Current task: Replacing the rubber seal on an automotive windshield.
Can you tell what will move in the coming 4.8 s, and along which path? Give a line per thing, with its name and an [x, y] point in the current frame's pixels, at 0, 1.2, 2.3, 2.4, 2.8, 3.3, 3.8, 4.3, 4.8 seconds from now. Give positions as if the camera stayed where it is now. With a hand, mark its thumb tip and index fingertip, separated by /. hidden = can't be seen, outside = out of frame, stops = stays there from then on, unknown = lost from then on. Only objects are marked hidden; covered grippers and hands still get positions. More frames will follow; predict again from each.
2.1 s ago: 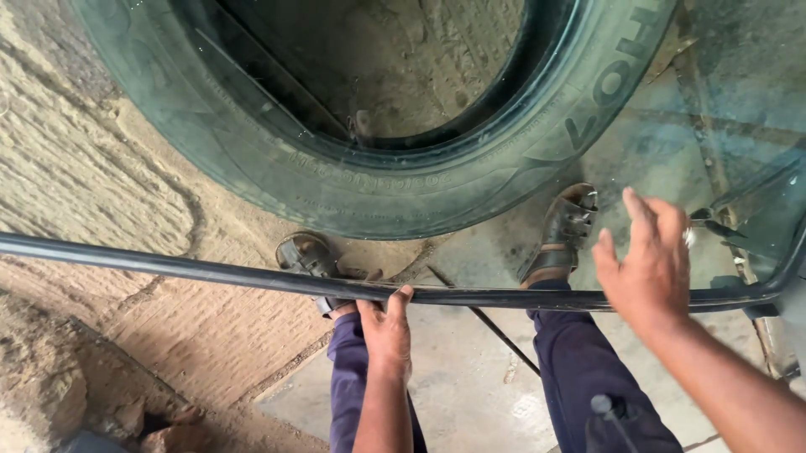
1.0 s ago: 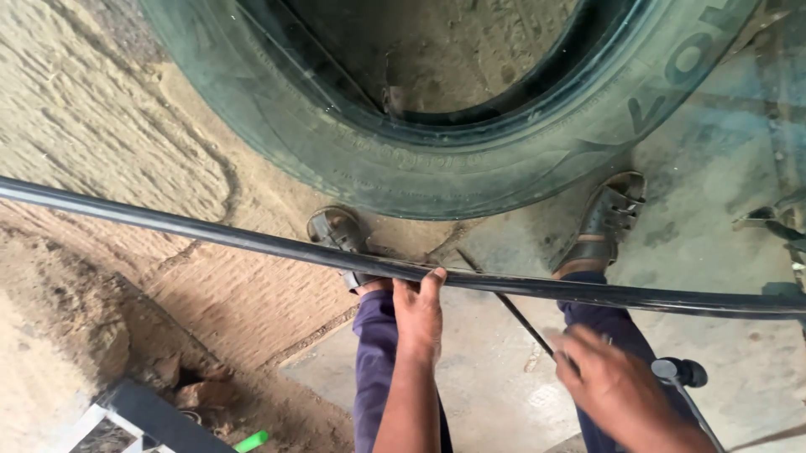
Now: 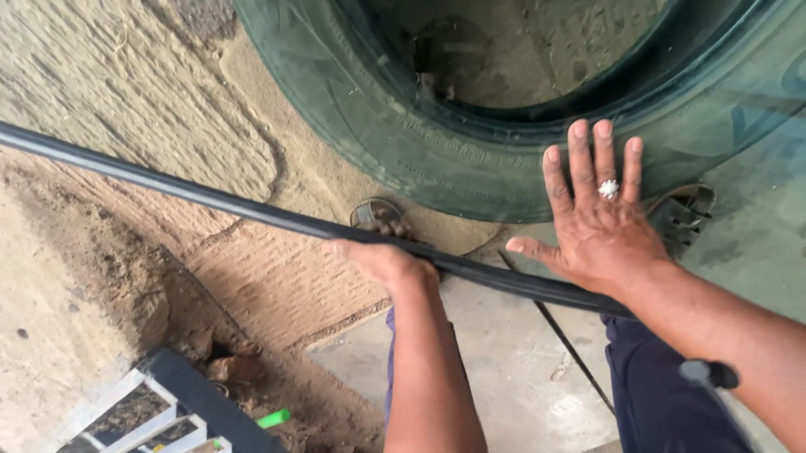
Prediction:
glass windshield with black rubber seal: [453, 128] [469, 97] [487, 100] [490, 93] [475, 87] [466, 87] [477, 88] [510, 86] [513, 88]
left hand: [325, 248]/[360, 217] [407, 260]/[421, 244] [458, 251]/[463, 248] [470, 246]/[475, 247] [475, 242]/[488, 250] [442, 239]/[477, 235] [451, 234]/[490, 237] [452, 234]/[476, 230] [453, 240]/[469, 237]
right hand: [515, 248]/[552, 146] [572, 314]/[564, 277] [575, 296]/[609, 284] [568, 301]/[596, 292] [531, 272]/[523, 277] [520, 280]/[522, 277] [538, 279]/[531, 276] [639, 268]/[587, 257] [686, 271]/[603, 265]

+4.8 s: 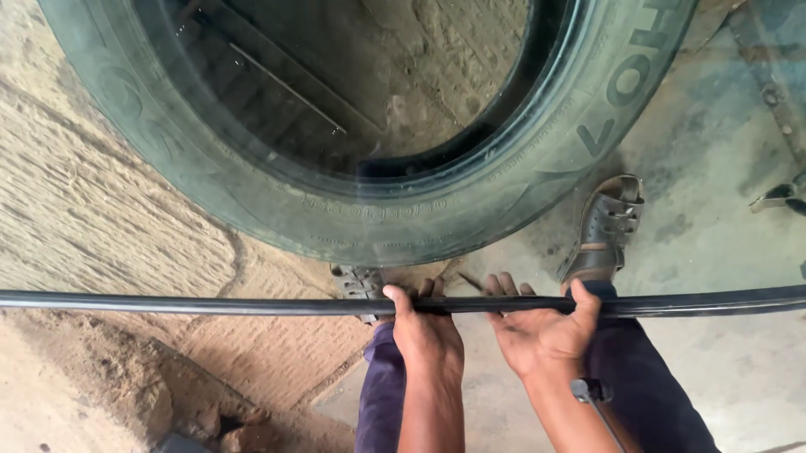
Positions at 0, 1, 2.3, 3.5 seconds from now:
glass windshield with black rubber seal: [403, 151] [442, 139] [486, 117] [506, 58]
left hand: [384, 295]/[409, 283] [476, 276]/[485, 285] [489, 263]/[502, 273] [630, 243]/[627, 248]
right hand: [584, 286]/[525, 289] [709, 285]/[607, 271] outside/[735, 240] outside/[798, 233]

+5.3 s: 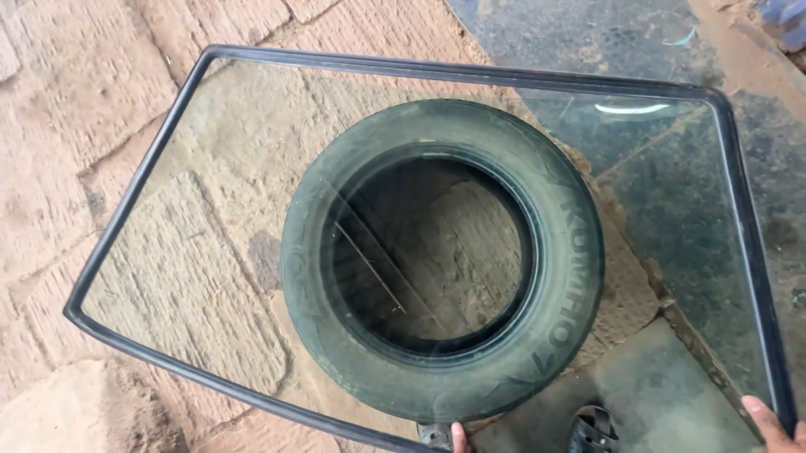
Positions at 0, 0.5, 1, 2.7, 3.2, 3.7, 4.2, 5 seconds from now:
glass windshield with black rubber seal: [435, 245] [415, 231] [387, 203] [414, 277] [423, 296] [428, 317] [414, 355] [405, 388]

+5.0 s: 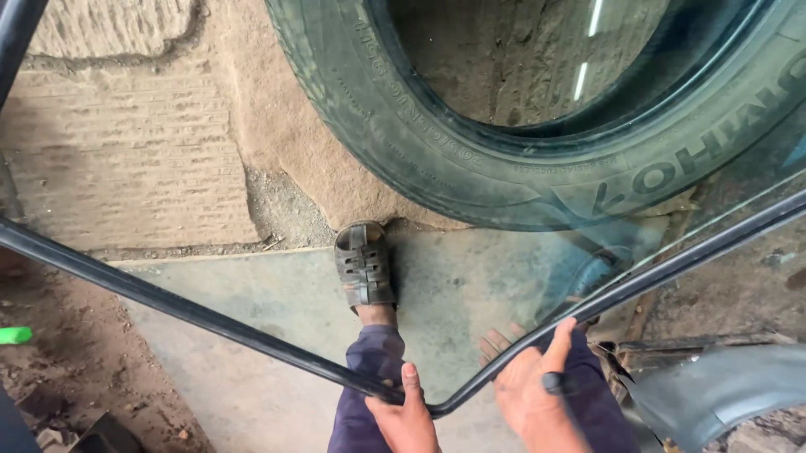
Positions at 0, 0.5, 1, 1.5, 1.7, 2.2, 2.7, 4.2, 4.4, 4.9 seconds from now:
glass windshield with black rubber seal: [390, 145] [412, 141] [422, 150] [417, 145] [423, 142] [453, 139] [445, 140] [432, 117] [477, 90] [526, 49]
left hand: [408, 368]/[386, 379] [453, 379]/[474, 390] [449, 374]/[471, 378] [447, 373]/[466, 375] [449, 363]/[478, 355] [449, 362]/[480, 350] [446, 358]/[475, 348] [465, 331]/[501, 328] [466, 326]/[495, 332] [462, 331]/[496, 322]
right hand: [573, 327]/[506, 323] [602, 321]/[545, 345] [698, 285]/[584, 271] [693, 278]/[589, 268] [690, 276]/[583, 271] outside/[702, 220] outside/[687, 219] [688, 259]/[605, 260] [698, 208]/[666, 233] outside

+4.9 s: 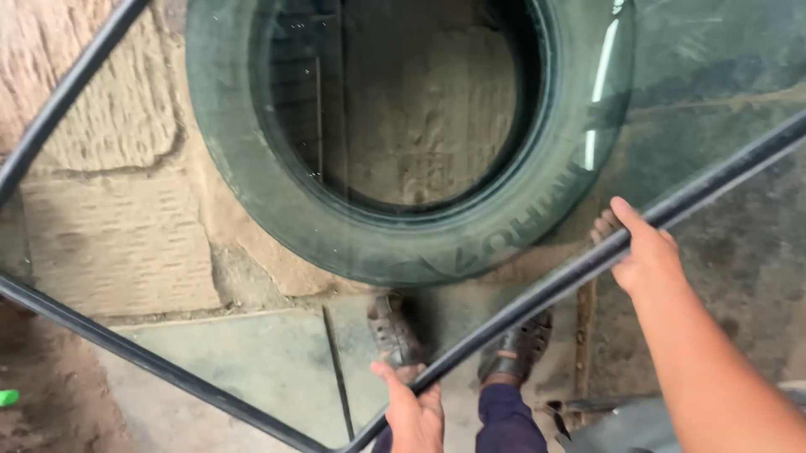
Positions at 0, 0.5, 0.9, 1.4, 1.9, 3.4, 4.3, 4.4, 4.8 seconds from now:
glass windshield with black rubber seal: [390, 151] [427, 92] [380, 123] [410, 146] [414, 154] [409, 154] [381, 165] [380, 170] [373, 196]
left hand: [368, 376]/[405, 369] [284, 338]/[319, 343] [328, 332]/[355, 328] [320, 322]/[347, 319] [313, 314]/[341, 317] [306, 316]/[336, 315] [312, 312]/[347, 303] [310, 309]/[347, 300] [342, 354]/[374, 343]
right hand: [612, 206]/[611, 213] [548, 250]/[551, 256] [574, 253]/[565, 261] [626, 240]/[556, 247] [740, 214]/[674, 229] outside/[731, 177] [665, 211]/[587, 215] [651, 217]/[587, 220] [610, 239]/[598, 254]

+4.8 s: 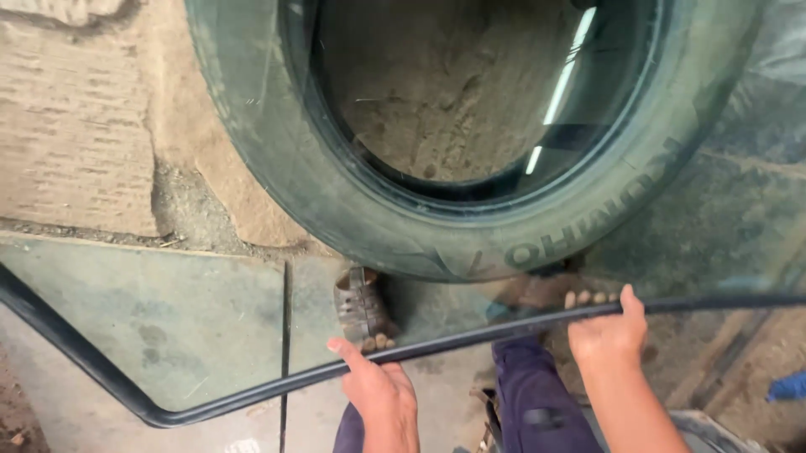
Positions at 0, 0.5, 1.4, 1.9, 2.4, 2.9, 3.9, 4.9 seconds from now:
glass windshield with black rubber seal: [397, 170] [391, 190] [355, 200] [346, 208] [330, 213] [323, 216] [325, 207] [373, 194]
left hand: [328, 348]/[361, 336] [328, 349]/[358, 334] [322, 351]/[344, 339] [295, 355]/[332, 334] [235, 370]/[281, 353] [207, 373]/[251, 359] [201, 377]/[250, 353] [195, 371]/[241, 349]
right hand: [629, 285]/[613, 296] [626, 319]/[551, 310] [497, 299]/[466, 315] [443, 294]/[452, 308] [448, 292]/[451, 317] [455, 294]/[442, 318] [424, 360]/[369, 323] [599, 339]/[535, 285]

